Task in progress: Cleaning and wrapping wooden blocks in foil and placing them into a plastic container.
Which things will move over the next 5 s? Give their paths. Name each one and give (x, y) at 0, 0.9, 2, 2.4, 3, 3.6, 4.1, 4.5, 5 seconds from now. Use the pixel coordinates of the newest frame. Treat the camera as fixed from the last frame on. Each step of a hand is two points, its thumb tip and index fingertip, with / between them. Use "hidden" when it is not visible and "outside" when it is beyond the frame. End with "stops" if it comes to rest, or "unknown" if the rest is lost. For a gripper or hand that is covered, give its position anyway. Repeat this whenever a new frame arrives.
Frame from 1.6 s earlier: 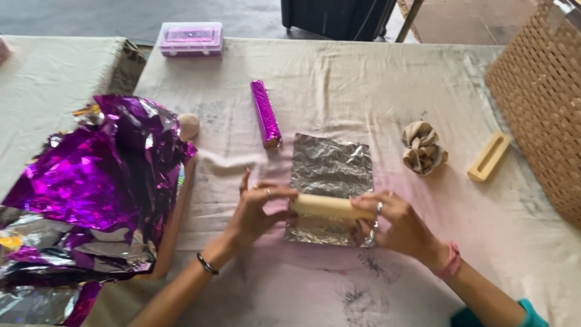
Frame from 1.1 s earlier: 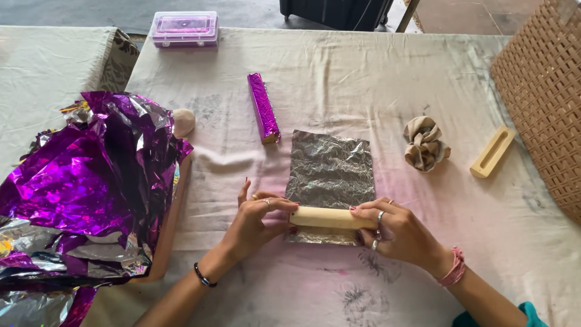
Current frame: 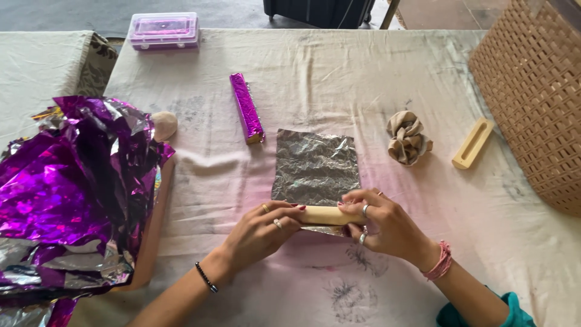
wooden block wrapped in purple foil: (322, 215) (317, 202) (319, 200) (317, 200) (313, 187) (311, 174) (312, 163) (310, 155) (308, 144)
purple and silver foil sheet: (317, 180) (317, 172) (320, 170) (315, 172) (308, 165) (308, 159) (312, 154) (310, 151) (308, 144)
left hand: (297, 230)/(298, 225) (297, 195)/(294, 191) (306, 214)/(304, 186) (304, 209)/(302, 191) (300, 189)/(296, 176) (297, 180)/(291, 168) (297, 160)/(286, 154) (298, 160)/(289, 147) (297, 138)/(288, 135)
right hand: (350, 227)/(340, 207) (351, 201)/(347, 196) (338, 212)/(335, 191) (340, 214)/(336, 190) (337, 192)/(334, 179) (336, 174)/(337, 165) (336, 170)/(338, 155) (335, 156)/(336, 147) (325, 136)/(321, 128)

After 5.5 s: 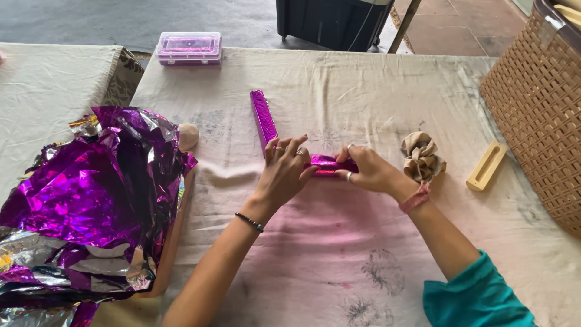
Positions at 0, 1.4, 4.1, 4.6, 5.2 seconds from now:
wooden block wrapped in purple foil: (325, 166) (325, 175) (335, 178) (338, 224) (340, 226)
purple and silver foil sheet: (325, 166) (325, 175) (335, 178) (338, 224) (340, 226)
clear plastic container with hinged lid: hidden hidden hidden (352, 162) (337, 165)
left hand: (315, 166)/(305, 159) (321, 188)/(322, 166) (324, 190)/(323, 169) (322, 236)/(328, 211) (321, 238)/(326, 214)

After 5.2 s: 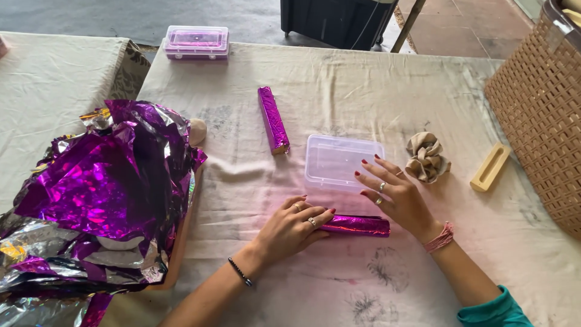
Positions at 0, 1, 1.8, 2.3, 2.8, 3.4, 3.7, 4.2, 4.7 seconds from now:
wooden block wrapped in purple foil: (345, 224) (343, 224) (344, 222) (342, 221) (357, 234) (359, 196) (352, 197) (350, 203) (343, 209)
purple and silver foil sheet: (345, 224) (343, 224) (344, 222) (342, 221) (357, 234) (359, 196) (352, 197) (350, 203) (343, 209)
clear plastic container with hinged lid: (344, 163) (342, 178) (338, 178) (346, 180) (347, 184) (352, 190) stops
left hand: (326, 236)/(332, 212) (326, 235)/(330, 213) (327, 233)/(331, 212) (327, 233)/(330, 213) (329, 239)/(339, 218) (342, 205)/(343, 188) (341, 206)/(343, 189) (329, 187)/(325, 171) (309, 176)/(314, 164)
right hand: (362, 198)/(356, 174) (369, 204)/(364, 188) (365, 203)/(364, 200) (392, 163)/(399, 156) (389, 161)/(381, 163) (397, 163)/(397, 157) (372, 199)/(373, 180) (361, 214)/(353, 193) (349, 212)/(339, 202)

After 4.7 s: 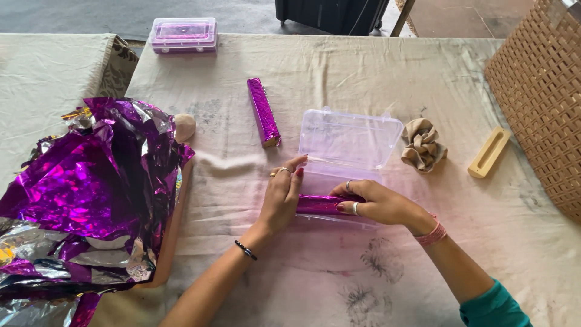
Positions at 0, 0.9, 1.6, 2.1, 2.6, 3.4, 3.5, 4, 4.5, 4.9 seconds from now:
purple foil-wrapped block: (264, 112) (264, 112) (264, 112) (263, 143) (317, 210) (348, 180) (348, 180) (346, 186) (342, 187) (341, 187)
left hand: (298, 171)/(304, 158) (286, 151)/(280, 140) (269, 125)/(250, 100) (261, 151)/(258, 137) (300, 216)/(311, 193) (323, 184)/(331, 169) (324, 183)/(333, 170) (321, 190)/(331, 178) (314, 177)/(314, 175) (298, 183)/(299, 177)
right hand: (341, 207)/(330, 196) (343, 210)/(342, 199) (341, 210)/(342, 201) (343, 209)/(343, 195) (340, 213)/(346, 175) (365, 192)/(368, 169) (367, 193)/(370, 170) (371, 194)/(367, 182) (369, 200)/(368, 188) (378, 193)/(380, 185)

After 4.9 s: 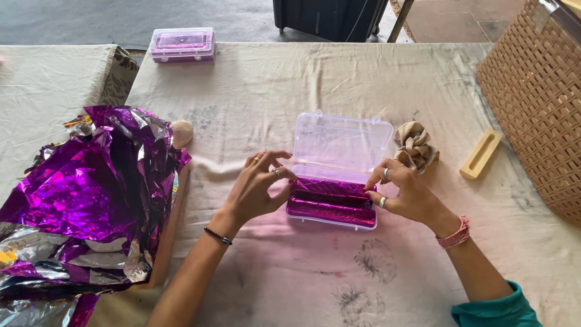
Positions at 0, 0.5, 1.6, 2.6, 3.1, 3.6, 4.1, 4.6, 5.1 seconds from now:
clear plastic container with hinged lid: (334, 190) (334, 190) (329, 197) (328, 195) (327, 186) (274, 89) (238, 29) (238, 37) (244, 53)
left hand: (291, 186)/(291, 180) (295, 189)/(291, 183) (309, 220)/(309, 170) (313, 229)/(309, 172) (312, 221)/(297, 159) (311, 203)/(291, 172) (301, 208)/(294, 197) (299, 209)/(293, 194) (312, 212)/(298, 179)
right hand: (369, 195)/(371, 187) (374, 196)/(378, 191) (349, 224)/(361, 208) (320, 226)/(324, 188) (326, 220)/(327, 187) (285, 115)/(275, 90) (250, 53)/(245, 33) (256, 63)/(244, 44) (284, 114)/(287, 102)

